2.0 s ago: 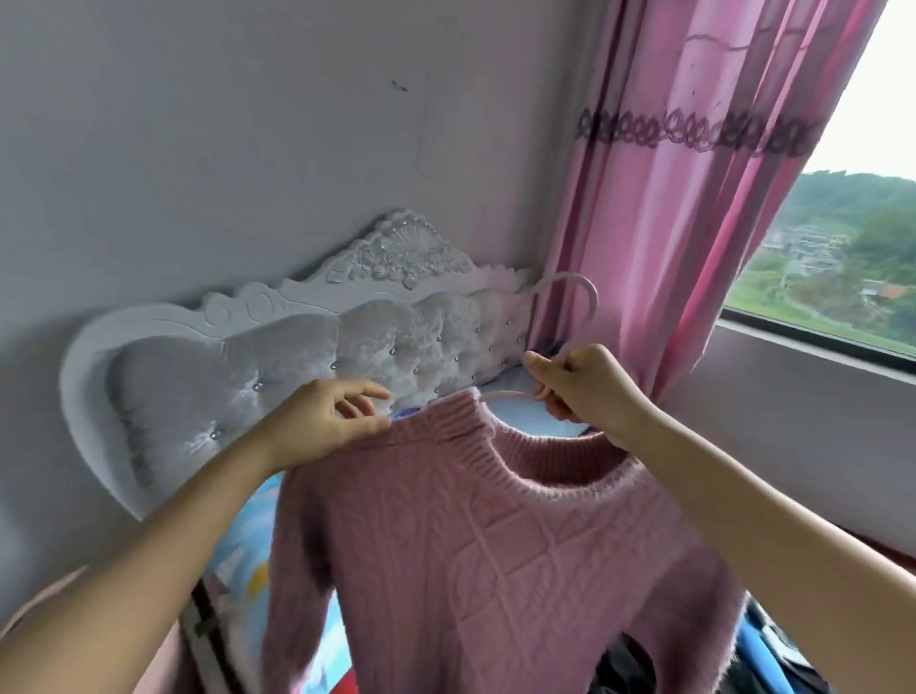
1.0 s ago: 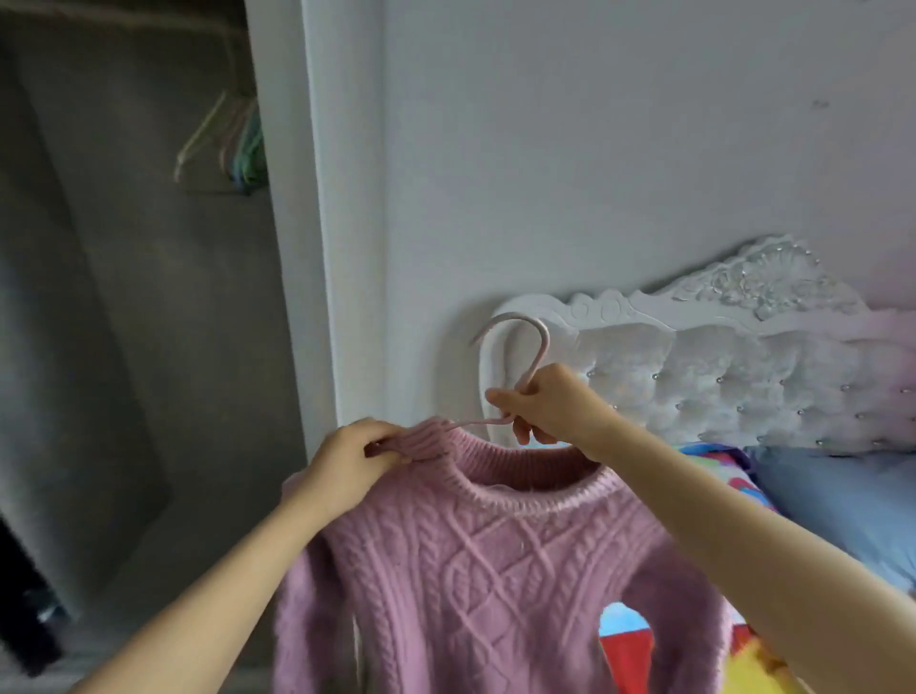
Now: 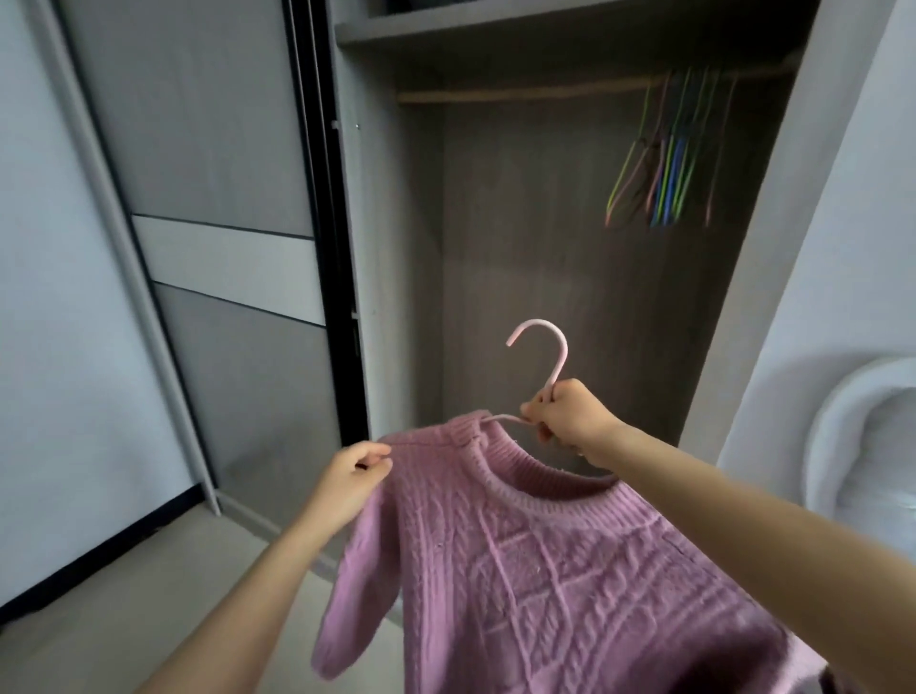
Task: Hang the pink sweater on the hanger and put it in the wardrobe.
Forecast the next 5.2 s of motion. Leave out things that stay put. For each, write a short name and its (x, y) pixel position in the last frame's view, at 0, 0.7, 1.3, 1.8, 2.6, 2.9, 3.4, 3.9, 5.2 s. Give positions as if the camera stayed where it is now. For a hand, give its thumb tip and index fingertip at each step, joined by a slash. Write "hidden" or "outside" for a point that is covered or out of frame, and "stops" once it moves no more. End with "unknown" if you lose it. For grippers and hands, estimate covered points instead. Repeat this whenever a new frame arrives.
pink knit sweater: (537, 580) (464, 380) (417, 240) (412, 234) (404, 224) (405, 231) (399, 226) (394, 235) (407, 222)
pink plastic hanger: (548, 389) (467, 282) (411, 146) (410, 142) (394, 139) (398, 157) (401, 108) (402, 128) (398, 133)
left hand: (382, 467)/(387, 454) (368, 302)/(371, 294) (337, 175)/(331, 137) (343, 161)/(311, 119) (337, 155)/(301, 115) (335, 151)/(301, 115) (334, 153)/(301, 116) (336, 154)/(302, 117) (477, 259)/(480, 244)
right hand: (525, 409)/(533, 424) (472, 304)/(462, 305) (444, 174)/(434, 163) (437, 166)/(437, 148) (413, 161)/(405, 160) (413, 187)/(406, 178) (418, 129)/(413, 126) (411, 141)/(417, 149) (627, 205)/(636, 197)

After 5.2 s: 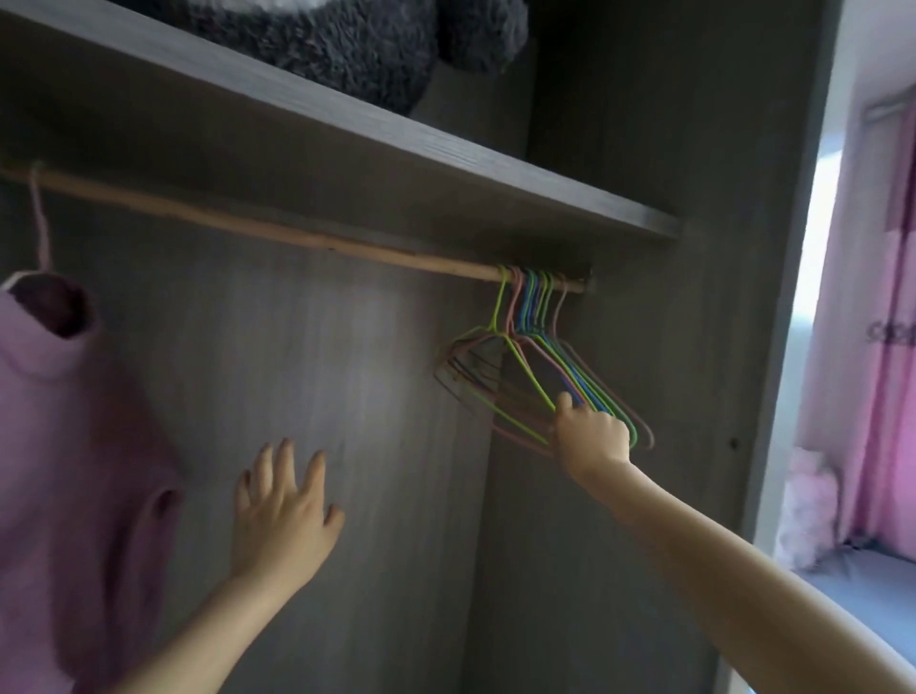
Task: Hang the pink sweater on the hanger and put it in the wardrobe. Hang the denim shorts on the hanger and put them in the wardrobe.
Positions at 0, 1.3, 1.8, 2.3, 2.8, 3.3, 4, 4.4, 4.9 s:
lime green hanger: (508, 375) (412, 417) (801, 647) outside hidden hidden outside outside outside
left hand: (322, 539)/(304, 498) (353, 534)/(302, 456) unknown
right hand: (572, 425)/(568, 412) (645, 442)/(625, 416) outside unknown

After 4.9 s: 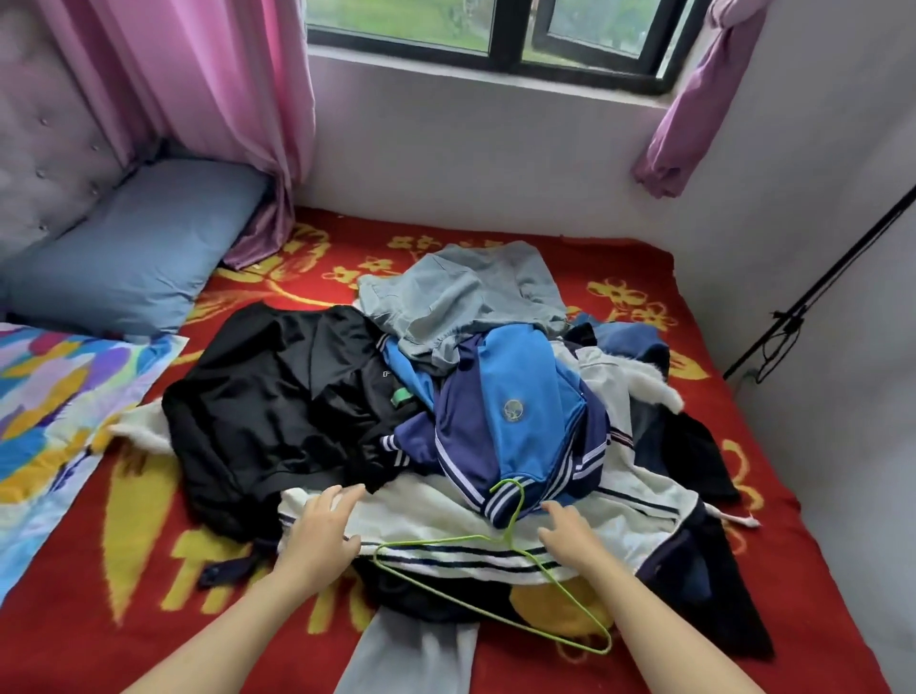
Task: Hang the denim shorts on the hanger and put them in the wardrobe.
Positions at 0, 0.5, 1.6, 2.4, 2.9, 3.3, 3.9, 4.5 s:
light blue denim vest: (461, 293) (461, 293) (454, 305) (395, 362) (366, 390) (280, 469) (211, 578) (139, 518)
left hand: (358, 528)/(360, 475) (324, 453)/(318, 421) (332, 450)/(330, 432) (327, 453)/(309, 487) (230, 472)/(200, 514) outside outside outside
right hand: (541, 523)/(541, 497) (468, 424)/(470, 411) (439, 396)/(435, 393) (325, 501)/(332, 500) (382, 532)/(381, 503) (377, 504)/(406, 454) (351, 489)/(353, 492) (231, 479)/(219, 436)

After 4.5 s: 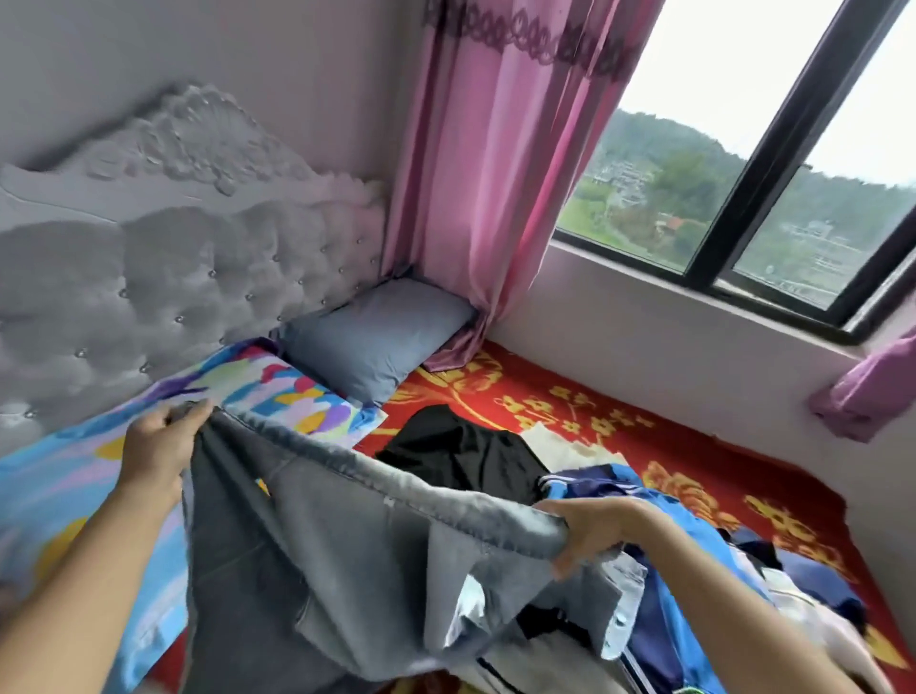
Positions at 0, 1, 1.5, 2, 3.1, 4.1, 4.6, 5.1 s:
lime green hanger: outside outside outside outside outside outside outside (676, 595)
light blue denim vest: (379, 565) (343, 551) (363, 485) (366, 561) (547, 587) (602, 652) (588, 643) (497, 595)
left hand: (212, 401)/(209, 408) (202, 404)/(181, 433) (192, 284)/(188, 295) (297, 357)/(279, 369) (443, 470)/(430, 481) (470, 600)/(458, 597) (470, 546)/(458, 543) (470, 432)/(466, 421)
right hand: (556, 571)/(535, 528) (542, 527)/(543, 495) (577, 484)/(557, 417) (549, 598)/(548, 586) (704, 611)/(707, 616) outside outside (675, 543)/(690, 567)

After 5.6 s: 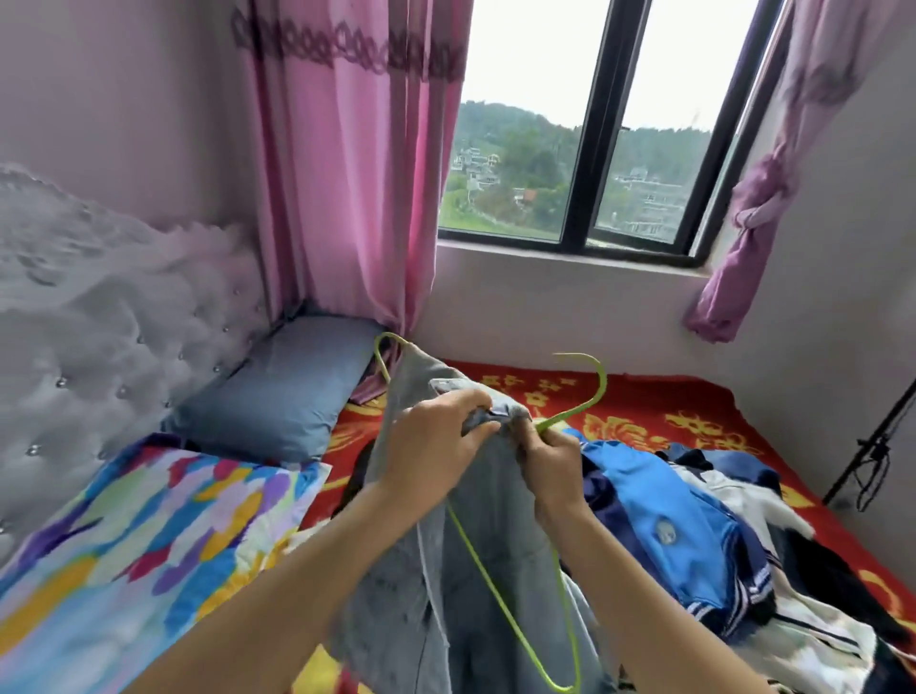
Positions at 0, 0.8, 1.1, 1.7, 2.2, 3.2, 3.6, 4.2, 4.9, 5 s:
lime green hanger: (508, 501) (579, 433) (528, 331) (415, 285) (394, 254) (453, 321) (399, 281) (436, 260) (425, 274) (404, 267)
light blue denim vest: (458, 558) (458, 501) (429, 476) (383, 457) (405, 447) (449, 446) (416, 423) (423, 430) (387, 429) (379, 423)
left hand: (498, 411)/(488, 395) (511, 337)/(506, 336) (442, 269)/(453, 252) (326, 235)/(333, 215) (303, 228)/(304, 209) (390, 308)/(392, 302) (331, 280)/(337, 271) (298, 306)/(301, 287) (318, 257)/(318, 250) (289, 251)/(300, 245)
right hand: (513, 416)/(524, 455) (602, 348)/(585, 379) (616, 447)/(603, 439) (488, 437)/(481, 464) (546, 420)/(579, 427) (607, 281)/(608, 260) (545, 303)/(547, 275) (594, 297)/(611, 307) (576, 322)/(548, 319) (573, 319)/(542, 319)

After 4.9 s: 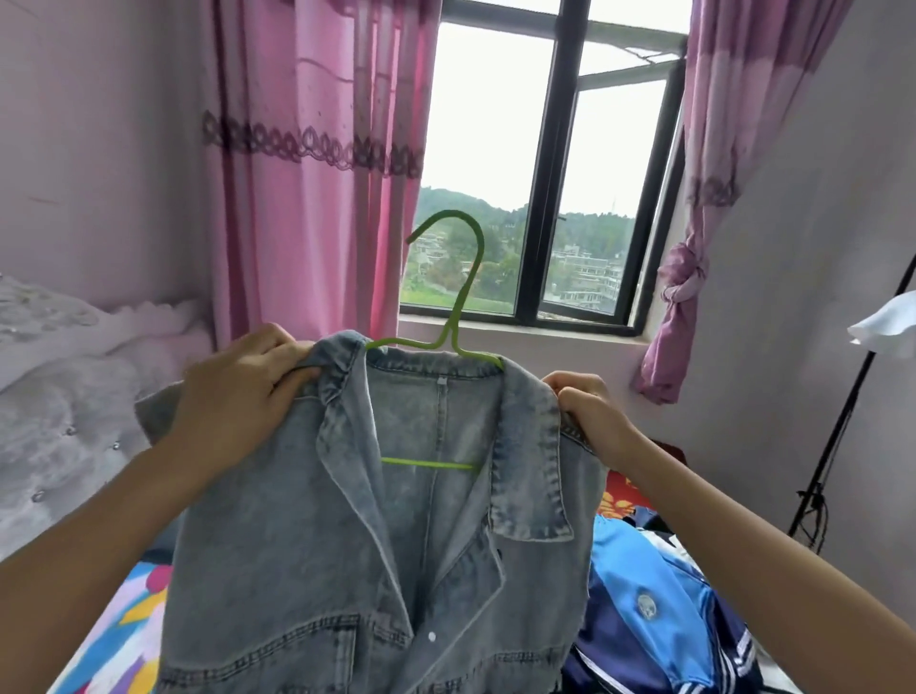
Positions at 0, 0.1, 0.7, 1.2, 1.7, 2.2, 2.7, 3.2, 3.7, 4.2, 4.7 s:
lime green hanger: (444, 384) (426, 380) (408, 375) (315, 397) outside hidden hidden hidden hidden hidden hidden
light blue denim vest: (386, 529) (377, 523) (400, 509) (352, 574) outside hidden hidden hidden hidden hidden hidden
left hand: (321, 359)/(316, 350) (297, 357)/(299, 346) (259, 368)/(259, 364) (55, 485)/(58, 458) unknown
right hand: (558, 406)/(534, 406) (554, 403)/(527, 405) (448, 373)/(448, 394) (368, 372)/(384, 399) outside/(77, 629) unknown

